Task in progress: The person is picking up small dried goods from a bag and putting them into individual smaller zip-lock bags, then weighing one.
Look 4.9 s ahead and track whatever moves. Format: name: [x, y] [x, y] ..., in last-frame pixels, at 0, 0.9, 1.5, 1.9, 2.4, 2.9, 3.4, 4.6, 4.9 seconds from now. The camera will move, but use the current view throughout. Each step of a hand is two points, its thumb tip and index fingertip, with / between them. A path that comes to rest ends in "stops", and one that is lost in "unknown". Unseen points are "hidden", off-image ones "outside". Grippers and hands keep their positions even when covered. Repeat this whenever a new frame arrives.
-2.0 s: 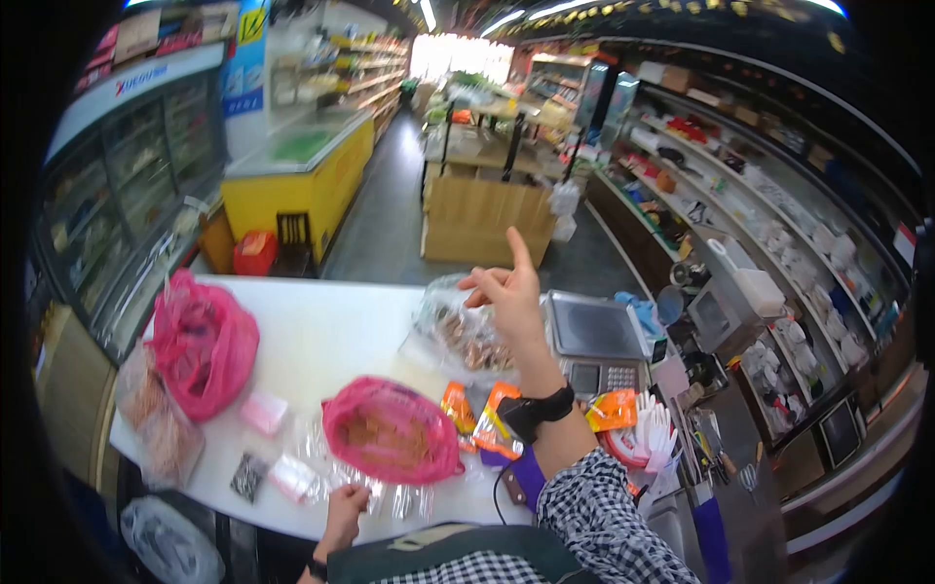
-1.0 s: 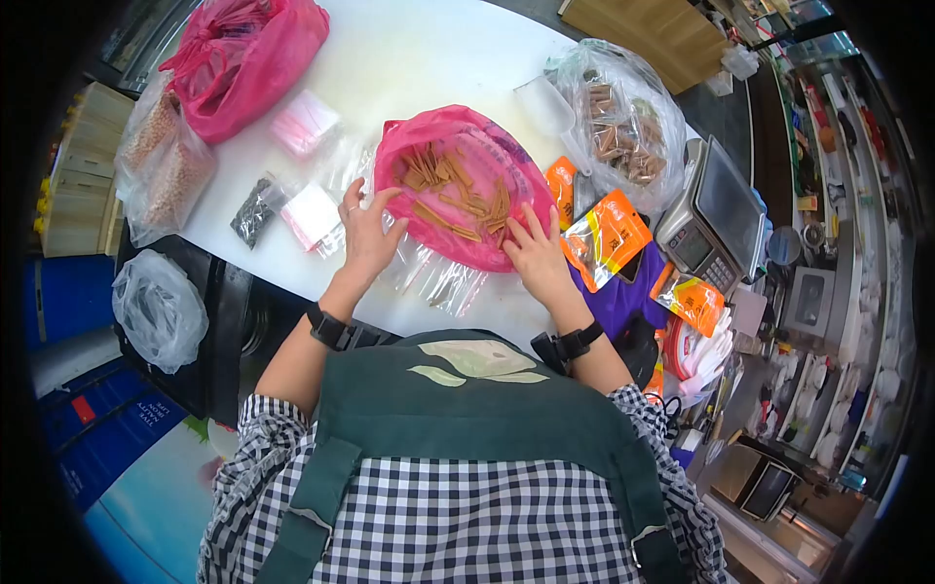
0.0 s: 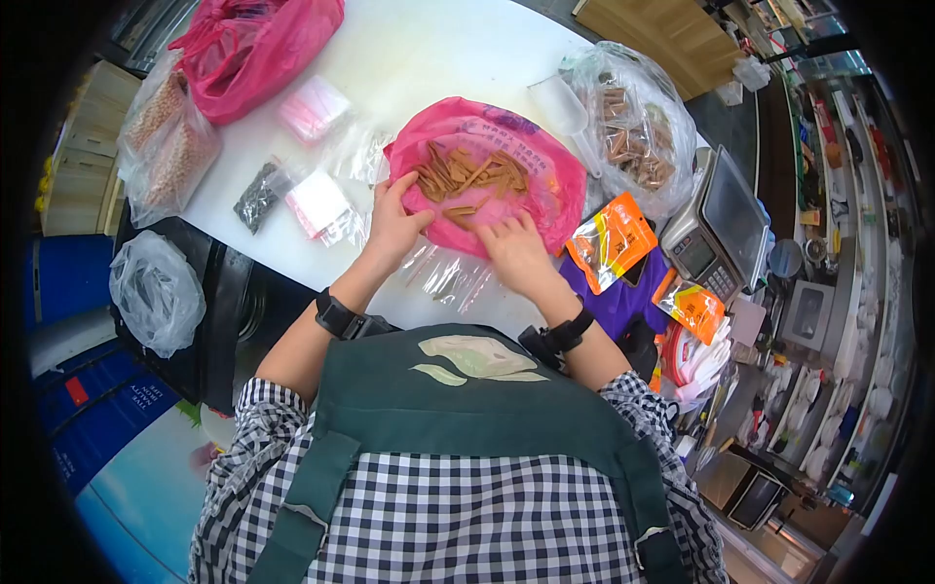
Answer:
small clear zip-lock bag: hidden [395, 237] [395, 237] [388, 237] [418, 238] [442, 272] [433, 283] [440, 265] [439, 268]
wide piece of cinnamon bark: hidden [491, 196] [491, 196] [491, 196] [491, 196] [491, 196] [479, 188] [455, 214] [450, 215]
left hand: [430, 213]/[416, 175] [390, 262]/[394, 250] [384, 257]/[374, 226] [371, 236]/[362, 216] [404, 234]/[409, 210] [405, 269]/[438, 261] [431, 257]/[443, 261] [453, 218]/[444, 214] [452, 213]/[432, 221]
right hand: [496, 252]/[488, 238] [482, 280]/[482, 264] [481, 274]/[484, 262] [479, 279]/[481, 263] [421, 235]/[429, 221] [455, 252]/[455, 251] [498, 191]/[493, 182] [466, 221]/[470, 219] [466, 217]/[468, 220]

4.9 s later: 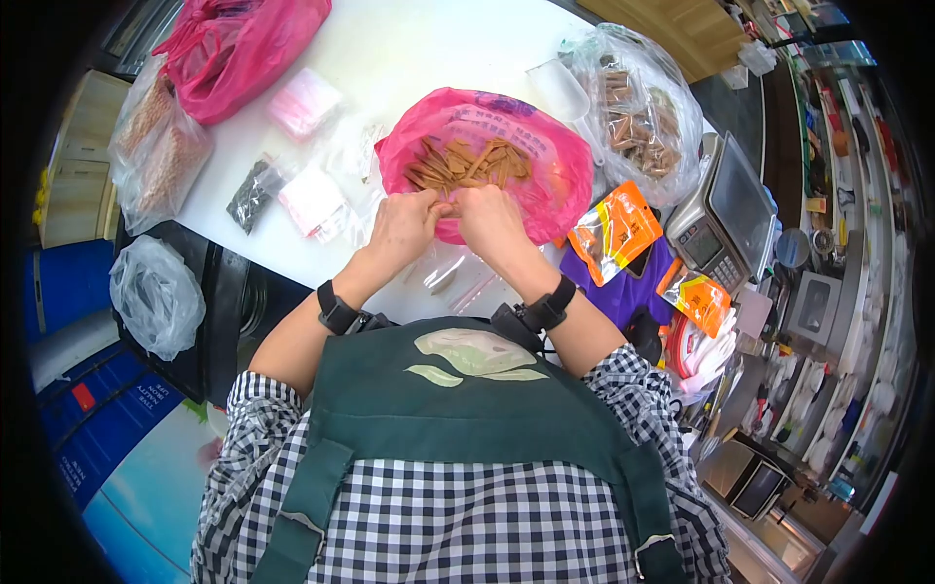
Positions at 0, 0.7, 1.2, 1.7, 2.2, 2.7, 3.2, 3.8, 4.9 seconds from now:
small clear zip-lock bag: [435, 264] [453, 265] [452, 264] [439, 271] [440, 258] [453, 255] [443, 264] [453, 250] [459, 230]
wide piece of cinnamon bark: [446, 209] [485, 186] [478, 192] [471, 211] [476, 184] [479, 202] hidden hidden hidden
handful of cinnamon pieces: hidden hidden hidden hidden hidden hidden hidden [481, 174] [462, 221]
left hand: [446, 208]/[426, 216] [475, 192]/[459, 202] [469, 210]/[456, 204] [458, 220]/[448, 217] [478, 205]/[479, 198] [472, 223]/[466, 193] [427, 244]/[430, 233] [437, 238]/[458, 228] [462, 229]/[463, 198]
right hand: [462, 210]/[465, 213] [515, 151]/[485, 154] [507, 158]/[483, 166] [495, 166]/[475, 176] [510, 159]/[486, 167] [474, 174]/[471, 169] [479, 176]/[476, 153] [483, 183]/[484, 165] [471, 220]/[464, 199]

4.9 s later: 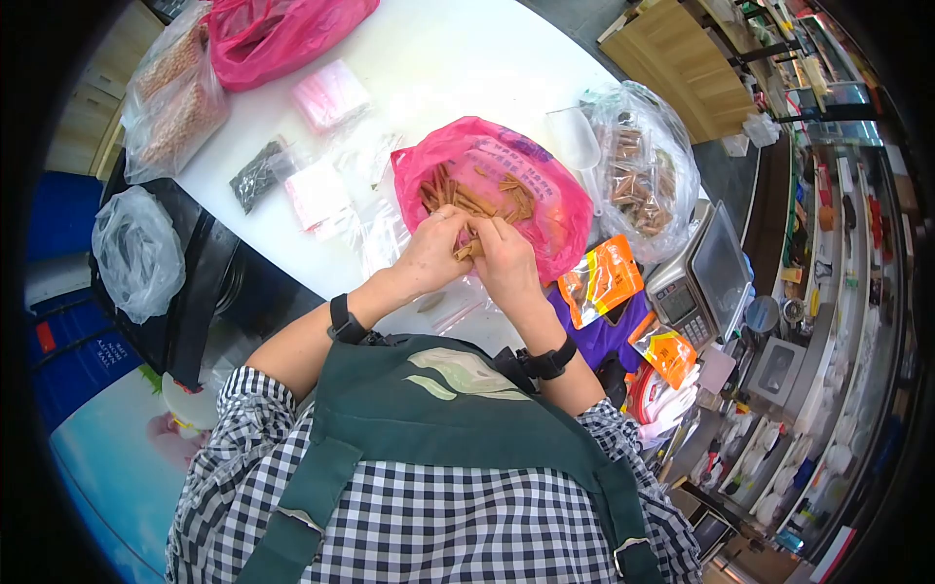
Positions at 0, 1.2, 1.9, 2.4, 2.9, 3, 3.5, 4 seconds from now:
left hand: [466, 256]/[473, 227] [466, 253]/[475, 229] [459, 257]/[477, 230] [451, 268]/[478, 245] [441, 273]/[469, 251] [440, 272]/[468, 250] [447, 269]/[472, 249] [448, 267]/[471, 243]
right hand: [477, 249]/[476, 228] [477, 247]/[471, 229] [465, 256]/[471, 245] [523, 202]/[513, 175] [527, 205]/[523, 184] [521, 212]/[522, 191] [494, 193]/[499, 179] [501, 197]/[500, 182]

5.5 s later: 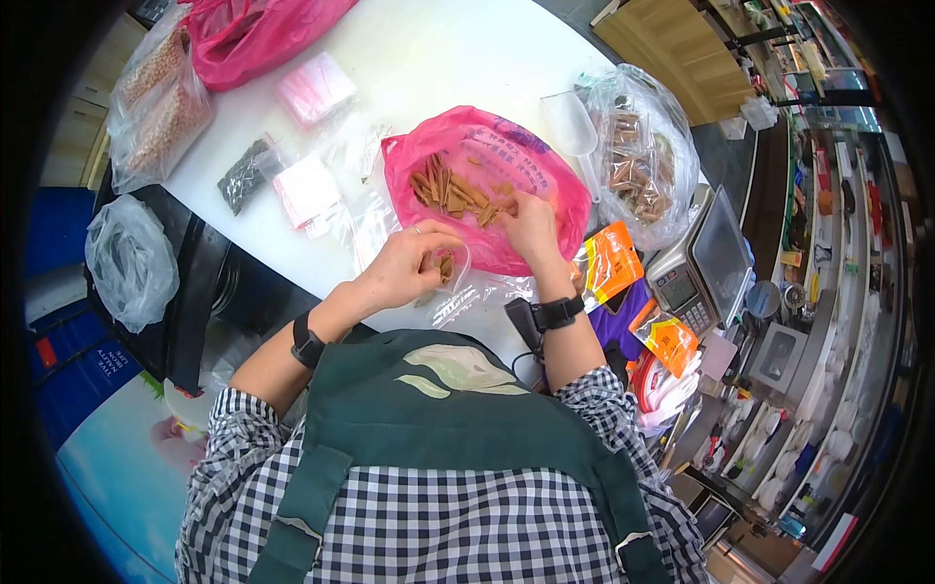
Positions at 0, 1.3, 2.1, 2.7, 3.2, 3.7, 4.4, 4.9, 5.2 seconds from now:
small clear zip-lock bag: [446, 273] [445, 269] [444, 263] [436, 260] [441, 268] [439, 268] [490, 198] [470, 212] [466, 208]
long cinnamon stick: [469, 190] [469, 190] [469, 190] [476, 187] [466, 252] [436, 250] [495, 196] [480, 226] [482, 214]
left hand: [430, 268]/[458, 246] [430, 267]/[458, 242] [437, 267]/[453, 237] [424, 268]/[450, 238] [429, 264]/[451, 233] [419, 263]/[443, 231] [453, 242]/[464, 217] [431, 202]/[445, 188] [424, 192]/[452, 187]
right hand: [500, 210]/[509, 205] [483, 235]/[485, 224] [464, 249]/[460, 235] [476, 209]/[486, 196] [495, 249]/[497, 243] [449, 266]/[458, 252] [522, 208]/[529, 207] [505, 200]/[513, 200] [508, 196]/[523, 199]

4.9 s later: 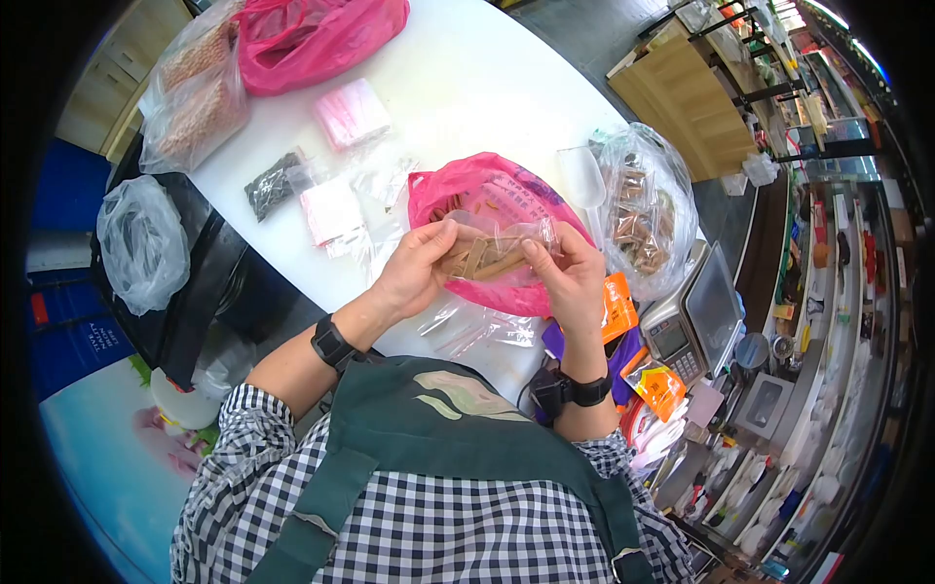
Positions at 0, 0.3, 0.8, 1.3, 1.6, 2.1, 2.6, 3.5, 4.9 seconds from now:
small clear zip-lock bag: [494, 251] [490, 247] [491, 253] [488, 253] [487, 253] [483, 263] [481, 264] [453, 262] [455, 297]
long cinnamon stick: [501, 264] [504, 254] [510, 260] [507, 248] [504, 246] [497, 244] [500, 244] [543, 238] [484, 259]
left hand: [459, 238]/[472, 227] [454, 228]/[478, 226] [451, 240]/[467, 226] [451, 244]/[466, 225] [452, 244]/[468, 225] [462, 257]/[475, 237] [463, 256]/[474, 241] [434, 248]/[441, 244] [489, 234]/[476, 242]
right hand: [527, 244]/[533, 244] [529, 240]/[541, 245] [549, 259]/[537, 250] [544, 261]/[544, 248] [518, 262]/[522, 252] [523, 260]/[523, 246] [507, 258]/[508, 243] [566, 248]/[557, 248] [488, 244]/[479, 256]

